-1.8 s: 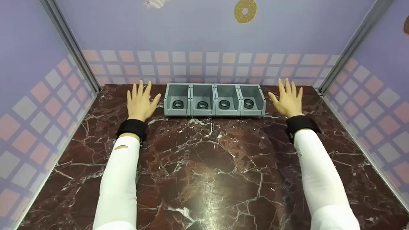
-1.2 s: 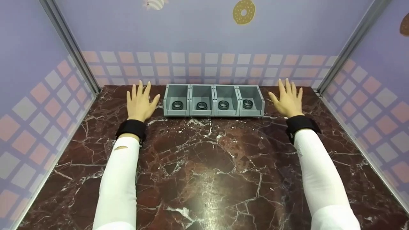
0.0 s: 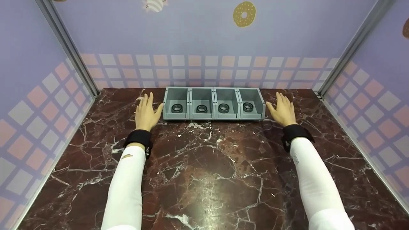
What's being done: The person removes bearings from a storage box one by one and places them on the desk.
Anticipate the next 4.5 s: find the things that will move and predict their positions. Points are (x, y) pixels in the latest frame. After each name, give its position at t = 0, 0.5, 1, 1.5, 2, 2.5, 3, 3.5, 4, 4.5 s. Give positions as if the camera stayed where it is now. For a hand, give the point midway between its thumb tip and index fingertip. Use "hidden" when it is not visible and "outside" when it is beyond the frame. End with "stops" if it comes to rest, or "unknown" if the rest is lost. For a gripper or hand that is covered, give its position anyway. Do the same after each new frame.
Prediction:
left hand: (154, 96) (158, 101) (160, 105) (163, 105) (164, 104) (164, 104) (163, 104) (163, 105) (163, 107) (163, 111)
right hand: (270, 95) (266, 101) (264, 105) (262, 104) (261, 105) (261, 105) (261, 105) (260, 106) (261, 108) (262, 111)

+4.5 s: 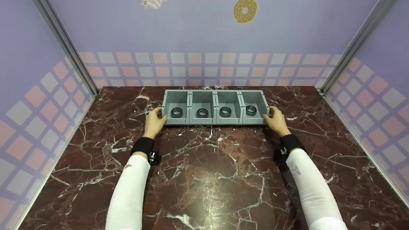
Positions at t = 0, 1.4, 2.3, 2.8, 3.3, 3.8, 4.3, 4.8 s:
gray four-compartment storage box: (215, 107) (216, 117) (217, 121) stops
left hand: (163, 109) (160, 119) (159, 124) stops
right hand: (264, 109) (267, 118) (269, 123) (270, 123) (270, 123) (270, 123) (268, 122) (271, 118)

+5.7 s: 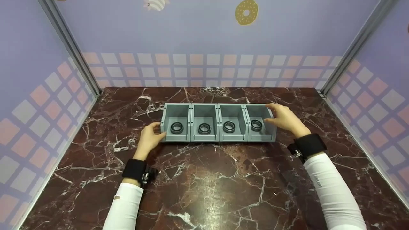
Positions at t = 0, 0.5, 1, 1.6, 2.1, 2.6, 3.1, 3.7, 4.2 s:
right hand: (263, 110) (256, 111) (252, 115) (251, 119) (251, 122) stops

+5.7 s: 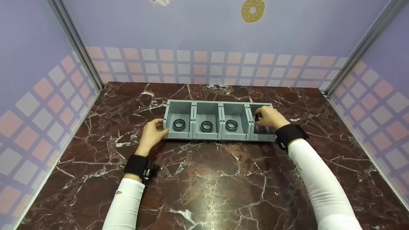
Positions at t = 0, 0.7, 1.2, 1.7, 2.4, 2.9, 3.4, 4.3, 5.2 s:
black ring bearing: (259, 117) (261, 114) (262, 113) (263, 113) (265, 116) (268, 122) (270, 129) (273, 143) (272, 160)
right hand: (254, 117) (254, 116) (255, 114) (256, 114) (258, 116) (261, 122) (263, 128) (266, 142) (265, 158)

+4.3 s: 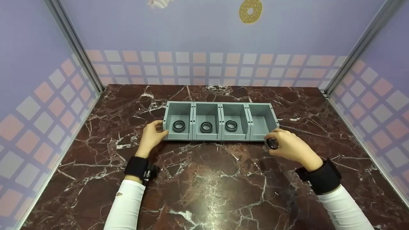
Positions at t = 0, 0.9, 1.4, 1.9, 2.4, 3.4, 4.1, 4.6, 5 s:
black ring bearing: (272, 143) (271, 160) (271, 168) (271, 174) stops
right hand: (266, 142) (264, 158) (262, 167) (264, 172) (263, 174) (263, 175) (263, 174) (264, 172) (263, 166)

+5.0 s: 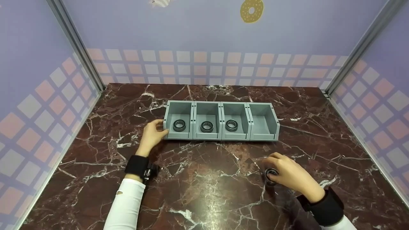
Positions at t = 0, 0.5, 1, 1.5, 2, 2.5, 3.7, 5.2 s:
right hand: (263, 165) (261, 157) (255, 147) (250, 138) (242, 128) (237, 121) (227, 118) (226, 122)

